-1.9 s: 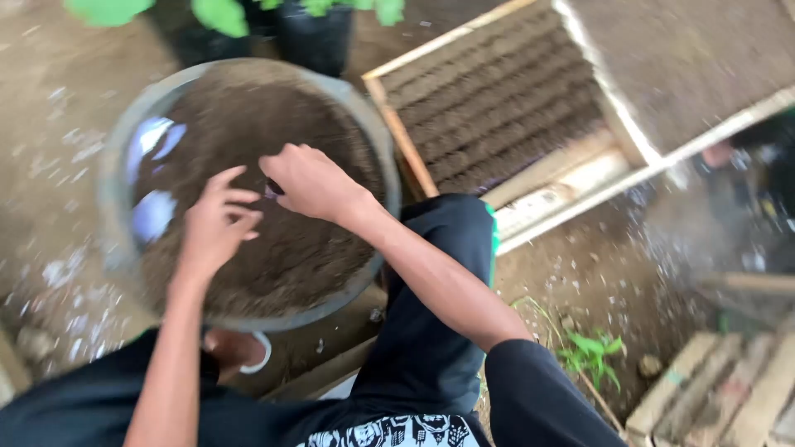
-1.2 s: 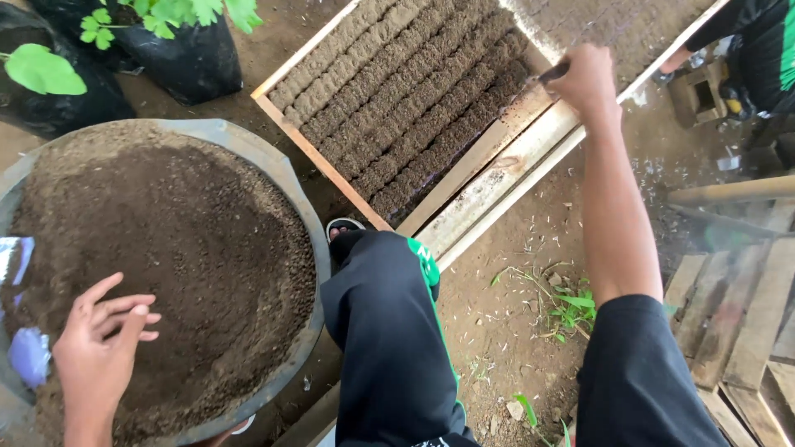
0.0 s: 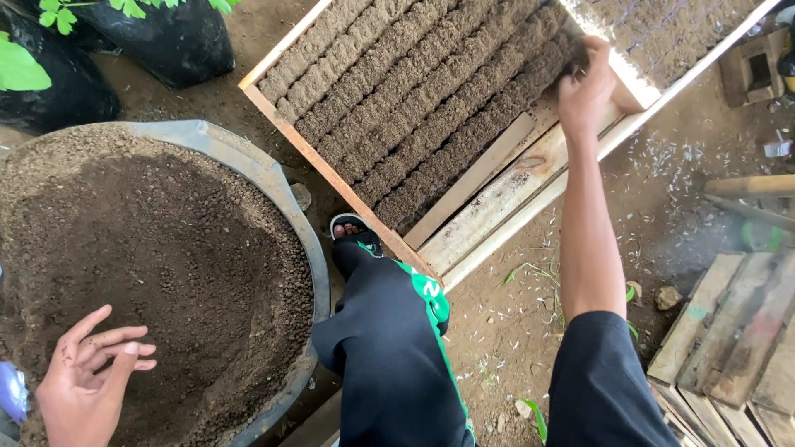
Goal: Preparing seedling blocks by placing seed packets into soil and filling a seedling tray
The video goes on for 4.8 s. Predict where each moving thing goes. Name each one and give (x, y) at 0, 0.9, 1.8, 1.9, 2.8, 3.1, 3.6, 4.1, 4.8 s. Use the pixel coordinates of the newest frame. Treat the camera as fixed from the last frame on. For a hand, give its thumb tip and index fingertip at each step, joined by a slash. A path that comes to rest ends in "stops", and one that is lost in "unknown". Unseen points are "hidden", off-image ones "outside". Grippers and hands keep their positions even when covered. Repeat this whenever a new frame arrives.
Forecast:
small purple plastic seedling bag: (575, 58) (574, 55) (570, 55) (569, 55) (565, 45) (563, 49) (563, 49) (563, 49) hidden
left hand: (131, 344)/(107, 308) (138, 344)/(119, 308) (146, 344)/(130, 312) (144, 344)/(130, 312) (151, 341)/(143, 316) (155, 342)/(150, 315) (157, 342)/(151, 317) (153, 347)/(143, 319) outside
right hand: (574, 78)/(578, 43) (565, 84)/(583, 36) (565, 91)/(574, 38) (566, 91)/(574, 37) (574, 53)/(560, 36) (569, 33)/(563, 45) (565, 34)/(566, 57) (572, 37)/(566, 53) outside

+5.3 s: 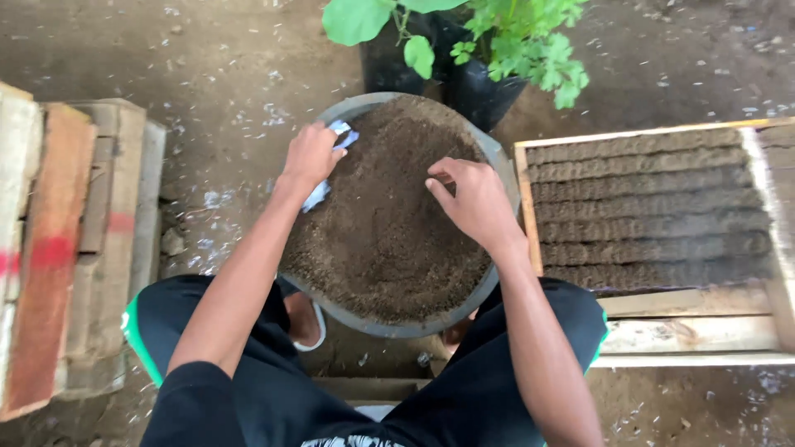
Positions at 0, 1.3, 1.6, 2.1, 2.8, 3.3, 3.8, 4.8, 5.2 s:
small purple plastic seedling bag: hidden (357, 167) (365, 174) (387, 153) (425, 133) (423, 144) (412, 161) (383, 179) (380, 178)
left hand: (341, 153)/(333, 147) (358, 178)/(352, 175) (358, 183)/(356, 132) (352, 173)/(352, 172) (367, 224)/(367, 219) (330, 138)/(333, 133) (399, 143)/(398, 147) (388, 188)/(378, 186) (374, 178)/(362, 190)
right hand: (433, 181)/(430, 174) (363, 195)/(367, 173) (375, 176)/(371, 173) (398, 157)/(394, 156) (433, 139)/(427, 139) (439, 145)/(434, 142) (427, 157)/(423, 169) (379, 191)/(394, 199) (392, 173)/(395, 183)

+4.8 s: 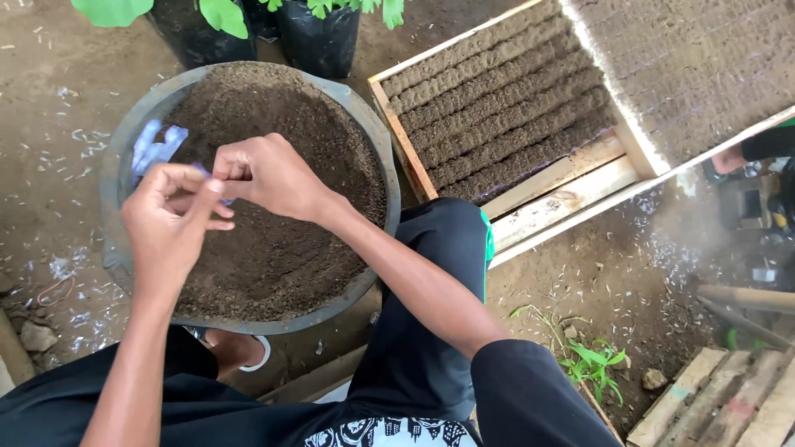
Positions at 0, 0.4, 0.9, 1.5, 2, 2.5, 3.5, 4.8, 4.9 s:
small purple plastic seedling bag: (205, 175) (202, 176) (200, 177) (220, 189) (241, 196) (262, 210) (235, 199) (234, 203) (225, 197)
left hand: (218, 182)/(206, 184) (201, 177)/(190, 196) (189, 180)/(182, 192) (205, 197)/(211, 199) (225, 197)/(226, 199) (250, 202)/(254, 206) (221, 192)/(226, 198) (252, 208)/(251, 196) (248, 203)/(244, 184)
right hand: (206, 191)/(228, 193) (210, 165)/(215, 176) (227, 186)/(231, 181) (264, 192)/(280, 150) (280, 233)/(277, 219) (256, 189)/(249, 185) (253, 207)/(251, 199) (247, 190)/(248, 195) (236, 195)/(232, 196)

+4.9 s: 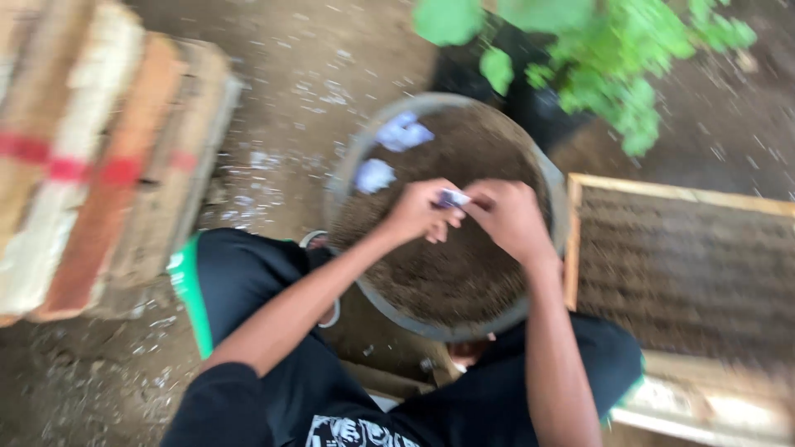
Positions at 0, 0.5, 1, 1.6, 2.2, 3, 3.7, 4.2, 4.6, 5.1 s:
small purple plastic seedling bag: (451, 199) (451, 195) (447, 199) (449, 206) (444, 199) (448, 210) (447, 210) (445, 215) (445, 210) (452, 211)
left hand: (460, 213)/(464, 197) (454, 211)/(454, 203) (449, 213)/(454, 201) (453, 220)/(456, 210) (441, 198)/(441, 200) (442, 213)/(442, 215) (447, 216)/(450, 198) (451, 223)/(444, 221) (450, 219)/(453, 210) (456, 224)/(453, 220)
right hand: (464, 204)/(462, 202) (472, 201)/(469, 196) (469, 203)/(454, 203) (474, 203)/(452, 203) (413, 237)/(439, 214) (463, 196)/(462, 189) (473, 214)/(461, 207) (466, 222)/(467, 225) (469, 216)/(471, 221) (479, 209)/(490, 223)

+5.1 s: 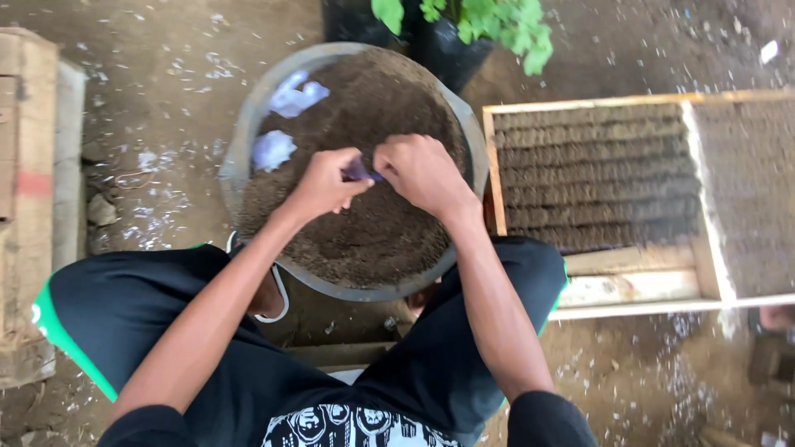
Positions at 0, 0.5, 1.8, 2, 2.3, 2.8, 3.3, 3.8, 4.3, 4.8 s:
small purple plastic seedling bag: (360, 170) (353, 157) (349, 168) (352, 165) (353, 159) (348, 169) (359, 170) (372, 170) (681, 197) (705, 245)
left hand: (370, 183)/(365, 179) (358, 171)/(361, 169) (357, 178)/(359, 159) (361, 176)/(358, 151) (358, 171)/(350, 146) (357, 177)/(360, 161) (367, 181)/(372, 165) (369, 186)/(373, 147) (386, 165)/(389, 143) (594, 187)/(614, 174)
right hand: (386, 161)/(399, 174) (380, 158)/(371, 150) (368, 161)/(359, 146) (392, 142)/(383, 138) (346, 214)/(368, 194) (373, 162)/(361, 146) (368, 189)/(359, 156) (378, 184)/(380, 170) (650, 205)/(657, 199) (686, 251)/(690, 250)

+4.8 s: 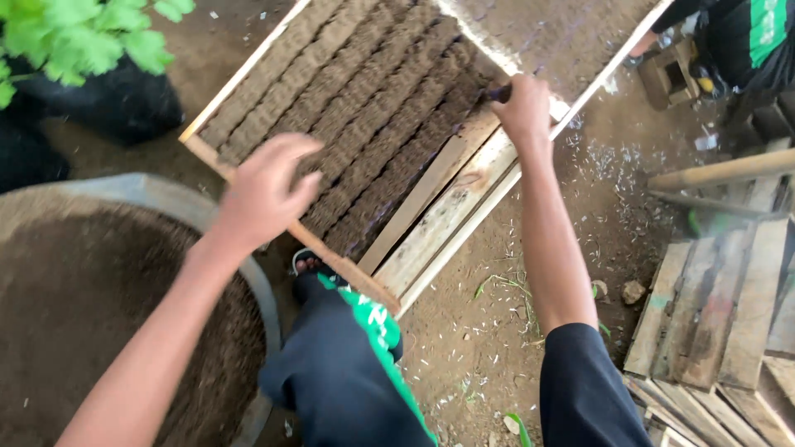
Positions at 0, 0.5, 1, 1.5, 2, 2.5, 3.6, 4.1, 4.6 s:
small purple plastic seedling bag: (498, 93) (504, 87) (502, 86) (501, 83) (496, 81) (490, 76) (483, 71) stops
thin wooden slat: (412, 205) (412, 205) (412, 205) (412, 205) (412, 205) (412, 205) (422, 207) (429, 181) (419, 177)
left hand: (314, 176)/(320, 142) (476, 85)/(492, 64) (480, 94)/(481, 78) (482, 93)/(482, 76) (480, 91)/(483, 73) (476, 83)/(487, 54) (249, 233)/(248, 203) (93, 343)/(92, 316) (12, 427)/(7, 393)
right hand: (494, 104)/(496, 100) (497, 100)/(511, 90) (500, 101)/(510, 82) (494, 96)/(516, 78) (498, 91)/(505, 83) (488, 105)/(501, 80) (426, 191)/(432, 186) (470, 130)/(470, 122) (456, 129)/(457, 117)

